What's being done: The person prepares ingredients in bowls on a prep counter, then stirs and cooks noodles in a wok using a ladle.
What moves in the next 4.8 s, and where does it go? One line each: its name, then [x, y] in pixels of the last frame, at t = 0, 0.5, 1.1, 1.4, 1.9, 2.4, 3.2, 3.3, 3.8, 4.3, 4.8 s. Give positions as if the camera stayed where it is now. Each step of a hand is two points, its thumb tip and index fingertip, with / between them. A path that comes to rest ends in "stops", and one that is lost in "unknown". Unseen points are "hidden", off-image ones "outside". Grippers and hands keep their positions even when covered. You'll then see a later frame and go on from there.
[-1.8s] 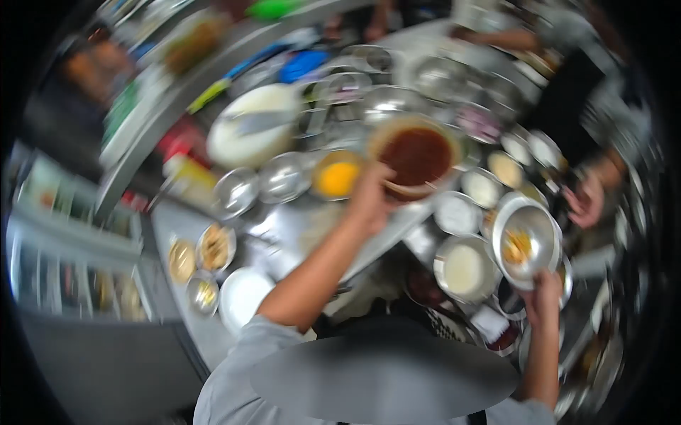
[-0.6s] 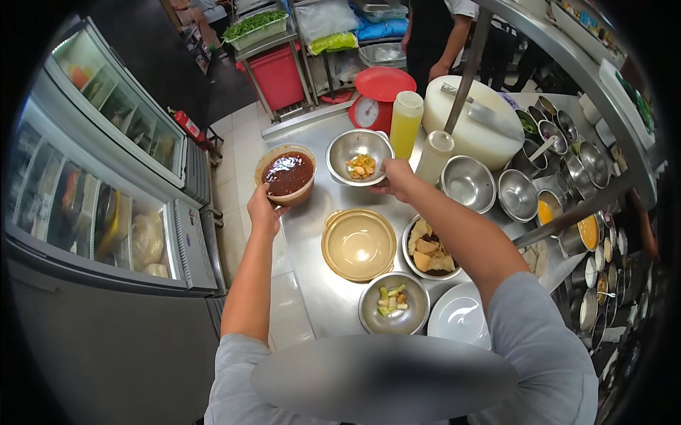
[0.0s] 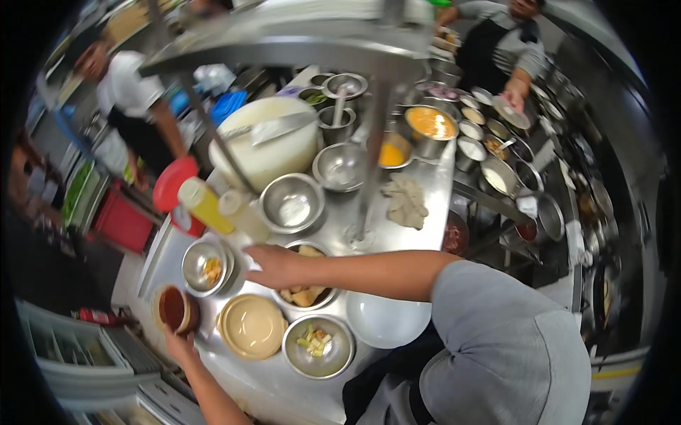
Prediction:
clear plastic lid: [511, 112] [529, 143] [343, 303] [183, 371] [183, 362] [177, 342] hidden hidden hidden hidden hidden
pale translucent squeeze bottle: [244, 216] [244, 216] [244, 216] [244, 216] [244, 216] [244, 216] [244, 216] [244, 216] [244, 216] [233, 209] [229, 208]
left hand: [163, 324]/[169, 323] [166, 335]/[173, 333] [182, 326]/[200, 328] [187, 376]/[199, 368] [186, 364]/[186, 361] [206, 338]/[171, 344] [204, 327]/[174, 326] [204, 326]/[174, 326] [197, 331]/[172, 336] [208, 209]/[182, 200] [198, 243]/[170, 230]
right hand: [246, 270]/[252, 253] [535, 155]/[523, 159] [408, 263]/[397, 259] [202, 333]/[216, 337] [183, 299]/[186, 301] unknown

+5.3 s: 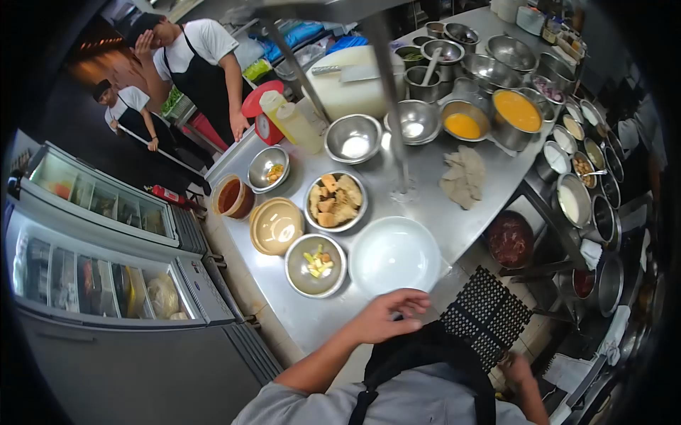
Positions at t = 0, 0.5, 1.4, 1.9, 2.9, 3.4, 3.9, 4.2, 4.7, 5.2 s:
small empty steel bowl: [414, 121] [414, 121] [414, 121] [414, 121] [414, 121] [409, 121] [409, 111] [441, 173] [294, 170] [298, 171]
steel bowl of chopped leeks: [316, 266] [316, 266] [316, 266] [316, 266] [316, 266] [306, 264] [302, 285] stops
left hand: [415, 327]/[423, 295] [577, 373]/[584, 354] [576, 375]/[574, 374] [533, 346]/[539, 328] [350, 296]/[348, 293] [295, 281]/[291, 281] [274, 269]/[265, 264] [289, 242]/[284, 237] [314, 243]/[308, 235] [318, 250]/[321, 245]
right hand: [499, 367]/[506, 355] [526, 409]/[529, 405] [543, 420]/[540, 422] [538, 414]/[541, 411] [420, 147]/[411, 130] [413, 143]/[407, 135] [417, 120]/[417, 114] [459, 200]/[449, 191] [311, 192]/[302, 191] [308, 186]/[303, 185]

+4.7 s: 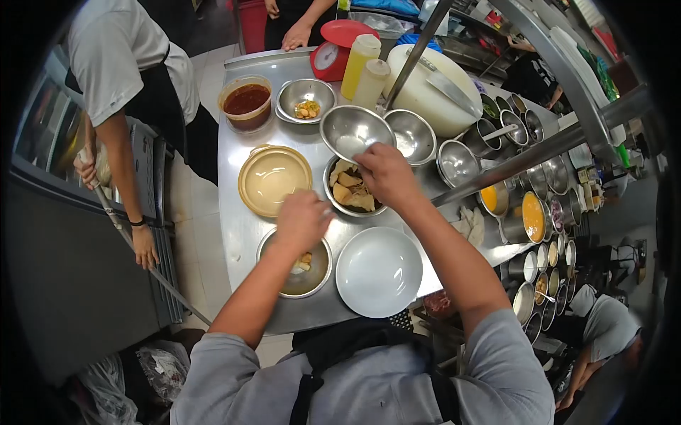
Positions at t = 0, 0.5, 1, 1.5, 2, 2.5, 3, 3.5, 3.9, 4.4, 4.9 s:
small empty steel bowl: [358, 133] [347, 130] [405, 131] [450, 232] [488, 230] [458, 156] [458, 165] stops
small steel bowl: [459, 165] [459, 165] [459, 165] [459, 165] [461, 164] [363, 111] [342, 139] stops
left hand: [327, 216]/[325, 205] [321, 222]/[326, 219] [335, 203]/[338, 191] [427, 148]/[420, 143] [458, 138]/[455, 138] [343, 95]/[339, 86] [319, 138]/[309, 129] [340, 221]/[354, 216] [339, 169]/[335, 153] [333, 156]/[337, 139] [319, 175]/[328, 165]
right hand: [365, 168]/[358, 162] [351, 153]/[346, 149] [400, 162]/[396, 152] [459, 273]/[455, 262] [492, 261]/[491, 254] [457, 182]/[454, 176] [392, 225]/[399, 226] [373, 195]/[389, 198] [366, 143]/[370, 148] [369, 214]/[367, 185] [379, 210]/[386, 174]

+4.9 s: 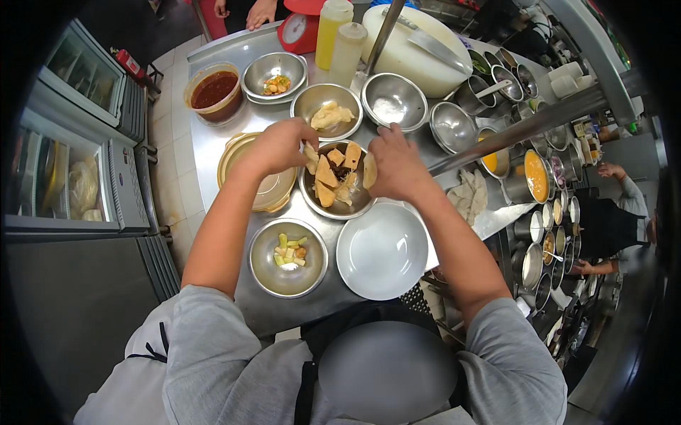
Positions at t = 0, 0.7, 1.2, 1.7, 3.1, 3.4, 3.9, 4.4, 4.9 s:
left hand: [302, 159]/[310, 146] [305, 127]/[302, 112] [336, 184]/[323, 172] [338, 110]/[324, 98] [319, 99]/[313, 92] [323, 193]/[317, 181] [325, 192]/[320, 179] [317, 192]/[307, 180] [315, 118]/[295, 113]
right hand: [374, 187]/[377, 146] [360, 133]/[357, 120] [368, 148]/[360, 146] [354, 102]/[359, 92] [366, 126]/[370, 121] [375, 177]/[370, 173] [363, 180]/[360, 173] [355, 198]/[358, 189] [366, 192]/[369, 187]

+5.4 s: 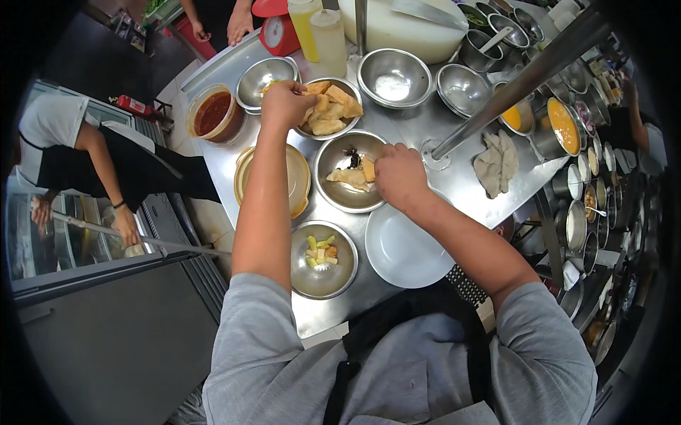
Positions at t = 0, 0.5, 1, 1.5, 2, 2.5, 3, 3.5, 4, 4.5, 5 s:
steel bowl with dark seasonings: [354, 171] [354, 171] [354, 171] [354, 171] [353, 174] [357, 172] [357, 172] [357, 172] [361, 168] [383, 156] [383, 155]
steel bowl of chopped leeks: [321, 259] [321, 259] [321, 259] [321, 259] [321, 259] [321, 259] [321, 259] [323, 245] [324, 234] [336, 220] [335, 223]
left hand: [315, 99]/[300, 98] [321, 120]/[314, 108] [332, 174]/[334, 166] [296, 118]/[290, 114] [259, 149]/[244, 136] [240, 192]/[242, 192] [239, 170]/[238, 169] [297, 253]/[302, 259] [302, 251]/[309, 253] [327, 251]/[335, 248] [343, 258]/[350, 258]
right hand: [385, 175]/[386, 173] [343, 98]/[354, 92] [352, 100]/[354, 86] [362, 110]/[369, 102] [384, 151]/[387, 147] [368, 127]/[366, 114] [358, 122]/[365, 114] [419, 184]/[413, 173] [403, 182]/[413, 178] [419, 163]/[419, 170] [427, 194]/[427, 185]

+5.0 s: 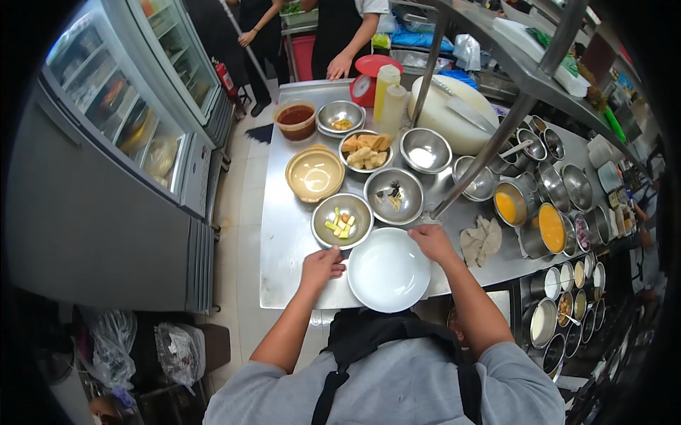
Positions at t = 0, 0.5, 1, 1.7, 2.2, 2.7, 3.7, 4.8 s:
left hand: [335, 245]/[338, 255] [322, 241]/[329, 249] [336, 295]/[320, 315] [360, 360]/[361, 372] [422, 381]/[427, 371] outside outside outside
right hand: [414, 229]/[417, 227] [432, 251]/[428, 244] [452, 258]/[454, 251] outside outside outside outside outside

